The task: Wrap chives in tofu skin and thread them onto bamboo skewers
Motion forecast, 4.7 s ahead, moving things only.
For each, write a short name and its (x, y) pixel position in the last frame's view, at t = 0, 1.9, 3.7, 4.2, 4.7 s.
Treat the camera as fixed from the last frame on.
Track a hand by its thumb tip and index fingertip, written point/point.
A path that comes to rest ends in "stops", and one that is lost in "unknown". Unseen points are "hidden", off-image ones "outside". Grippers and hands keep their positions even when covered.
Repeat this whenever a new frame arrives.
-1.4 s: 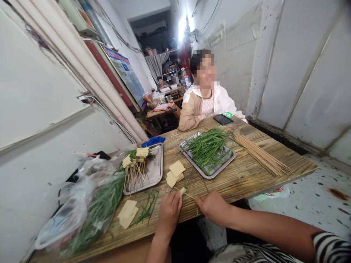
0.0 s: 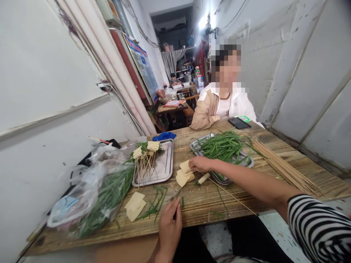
tofu skin sheet: (186, 167) (174, 176) (187, 202) (189, 198) (191, 193)
left hand: (179, 207)/(181, 198) (175, 176)/(173, 176) (182, 222)/(187, 207) unknown
right hand: (192, 169)/(194, 172) (187, 183)/(182, 171) (226, 152)/(227, 153) (216, 141)/(215, 140) (220, 141)/(218, 141)

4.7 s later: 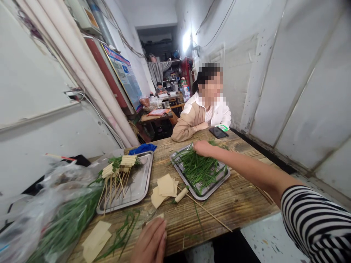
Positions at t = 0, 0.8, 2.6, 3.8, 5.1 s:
tofu skin sheet: (159, 219) (150, 238) stops
small bunch of chives: hidden hidden (197, 158) (189, 156) (161, 187)
left hand: (162, 236)/(168, 222) (183, 213)/(191, 203) (200, 161)/(200, 161) (189, 155)/(191, 149) (169, 185)/(165, 192)

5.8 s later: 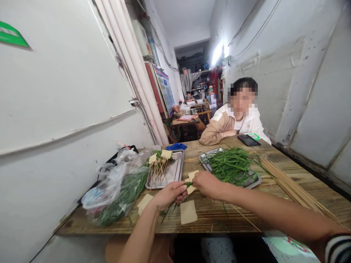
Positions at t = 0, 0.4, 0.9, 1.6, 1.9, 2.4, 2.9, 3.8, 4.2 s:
small bunch of chives: (188, 184) (181, 185) (178, 194) (179, 203) (185, 202) hidden hidden hidden hidden
left hand: (189, 187)/(189, 192) (177, 185)/(180, 190) (178, 192)/(182, 196) (182, 207)/(178, 211) (187, 206)/(190, 208) (182, 219)/(189, 213) (186, 229)/(190, 213) (184, 213)/(187, 215) (184, 211)/(187, 217)
right hand: (196, 185)/(198, 187) (185, 188)/(189, 198) (177, 201)/(171, 206) (184, 210)/(178, 204) (190, 207)/(188, 209) (190, 215)/(190, 216) (192, 223)/(195, 222) (190, 212)/(190, 214) (188, 213)/(187, 213)

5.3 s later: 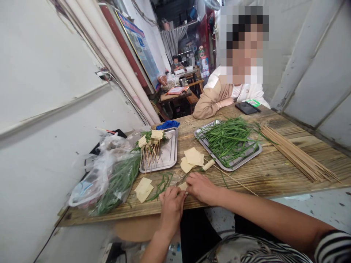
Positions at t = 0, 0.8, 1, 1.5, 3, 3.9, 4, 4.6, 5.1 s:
bamboo skewer: (235, 180) (235, 180) (235, 180) (235, 180) (235, 180) (235, 180) (235, 180) (229, 172) (224, 199)
tofu skin chive roll: (208, 165) (208, 165) (208, 165) (208, 165) (208, 165) (208, 165) (208, 165) (209, 166) (201, 192)
tofu skin sheet: (183, 186) (184, 187) (184, 187) (185, 189) (186, 187) (185, 183) (188, 182) stops
left hand: (185, 193)/(187, 196) (186, 193)/(187, 192) (186, 193)/(188, 193) (185, 191)/(187, 198) (183, 191)/(185, 188) (184, 189)/(187, 184) (185, 189)/(188, 184) (185, 187)/(186, 182) (184, 185)/(187, 182)
right hand: (187, 192)/(193, 193) (189, 190)/(193, 192) (189, 190)/(192, 190) (189, 195)/(192, 195) (187, 185)/(190, 185) (188, 183)/(190, 183) (192, 175)/(192, 175) (235, 180)/(230, 179) (233, 205)/(225, 204)

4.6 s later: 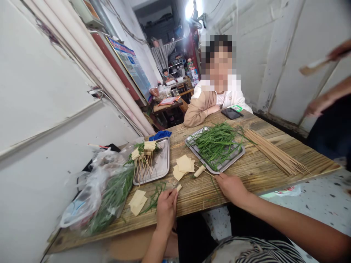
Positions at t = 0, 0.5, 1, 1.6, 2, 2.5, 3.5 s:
bamboo skewer: (211, 175) (206, 201) (202, 201) (199, 200) (194, 197) (189, 193) (213, 177)
tofu skin chive roll: (200, 171) (193, 198) (189, 197) (188, 196) (186, 195) (180, 191) (202, 175)
tofu skin sheet: (178, 188) (178, 188) (178, 188) (178, 188) (178, 188) (177, 188) (197, 174)
left hand: (177, 194)/(179, 189) (176, 193)/(179, 189) (176, 193)/(179, 189) (176, 193)/(179, 189) (175, 192)/(179, 190) (174, 194)/(180, 189) (195, 186)/(191, 176)
right hand: (223, 182)/(219, 181) (221, 206)/(215, 206) (217, 206)/(210, 205) (214, 206)/(208, 207) (211, 203)/(206, 203) (202, 197)/(200, 198) (219, 178)/(222, 180)

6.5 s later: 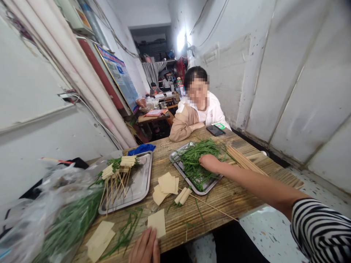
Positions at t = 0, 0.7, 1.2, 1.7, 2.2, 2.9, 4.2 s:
tofu skin sheet: (157, 223) (156, 224) (161, 226) (167, 227) (167, 227) (167, 227) hidden
small bunch of chives: hidden hidden (198, 163) (199, 154) (201, 146) (206, 151) (201, 163)
left hand: (153, 244)/(157, 229) (153, 242)/(152, 223) (198, 164)/(199, 166) (199, 155)/(198, 160) (199, 146)/(203, 150) (211, 152)/(208, 157) (213, 146)/(207, 154)
right hand: (202, 164)/(202, 165) (203, 161)/(203, 162) (202, 160)/(202, 162) (205, 155)/(204, 156) (199, 146)/(204, 147) (203, 148)/(208, 148) (208, 162)/(201, 159)

